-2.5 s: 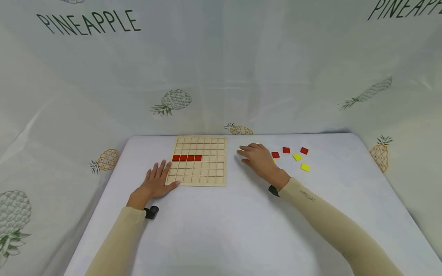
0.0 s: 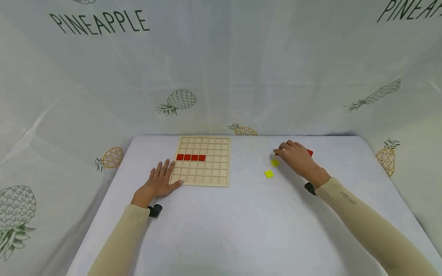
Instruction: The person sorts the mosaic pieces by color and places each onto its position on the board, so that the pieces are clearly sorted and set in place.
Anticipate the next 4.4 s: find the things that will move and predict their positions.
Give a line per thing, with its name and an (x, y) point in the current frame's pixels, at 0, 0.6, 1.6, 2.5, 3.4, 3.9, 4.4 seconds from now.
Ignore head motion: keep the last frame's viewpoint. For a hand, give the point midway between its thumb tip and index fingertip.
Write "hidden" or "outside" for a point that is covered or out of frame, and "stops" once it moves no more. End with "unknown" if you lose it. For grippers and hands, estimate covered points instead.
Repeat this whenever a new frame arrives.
red square tile: (277, 154) (245, 156) (212, 156) (208, 158) stops
right hand: (281, 156) (247, 156) (212, 158) (208, 160) (209, 159) (242, 156) (282, 153)

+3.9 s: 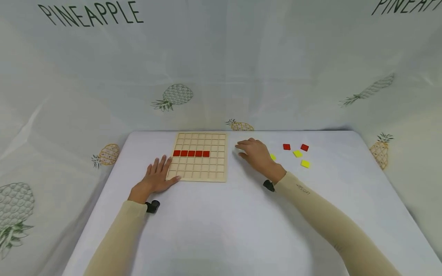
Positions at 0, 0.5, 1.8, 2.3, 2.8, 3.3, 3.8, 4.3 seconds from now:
red square tile: (287, 146) hidden (285, 150) (279, 148) (257, 150) (237, 156) (222, 155) (214, 154)
right hand: (239, 152) (278, 148) (289, 152) (282, 149) (259, 152) (238, 157) (222, 157) (214, 156)

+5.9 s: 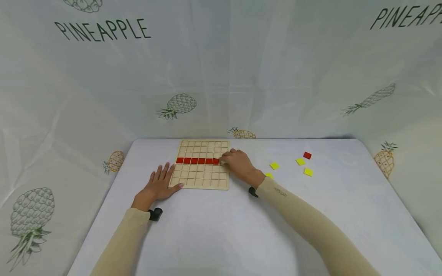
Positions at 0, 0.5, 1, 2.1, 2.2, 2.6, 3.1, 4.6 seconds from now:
red square tile: (307, 155) (307, 155) (307, 155) (306, 157) (306, 156) (303, 157) (281, 152) (222, 162)
right hand: (222, 163) (251, 163) (280, 161) (310, 159) (309, 160) (307, 159) (284, 154) (221, 164)

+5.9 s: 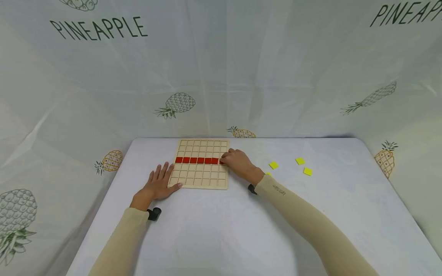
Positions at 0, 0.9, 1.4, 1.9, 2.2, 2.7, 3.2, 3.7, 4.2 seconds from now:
yellow square tile: (269, 174) (269, 174) (269, 174) (269, 174) (269, 174) (269, 174) (267, 177) (265, 179) (253, 175)
right hand: (223, 164) (216, 164) (225, 163) (258, 168) (276, 175) (276, 180) (270, 180) (269, 181) (257, 177)

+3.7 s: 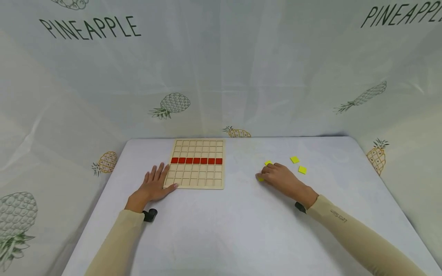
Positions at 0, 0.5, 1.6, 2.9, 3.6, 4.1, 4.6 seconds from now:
yellow square tile: (261, 179) (249, 174) (194, 168) (172, 167) stops
right hand: (264, 180) (252, 176) (193, 169) (170, 168) (171, 168) (174, 172) (176, 175)

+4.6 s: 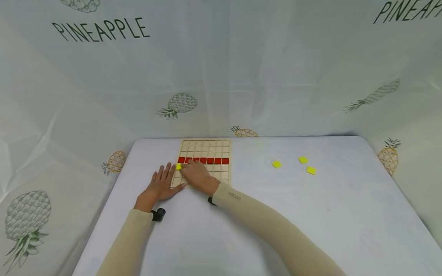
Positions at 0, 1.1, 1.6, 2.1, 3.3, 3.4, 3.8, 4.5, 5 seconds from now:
yellow square tile: (276, 164) hidden (276, 165) (275, 168) (245, 163) (238, 163) (212, 165) (190, 166) (187, 166)
right hand: (183, 174) (266, 166) (280, 168) (278, 169) (246, 166) (239, 166) (212, 167) (188, 168) (187, 168)

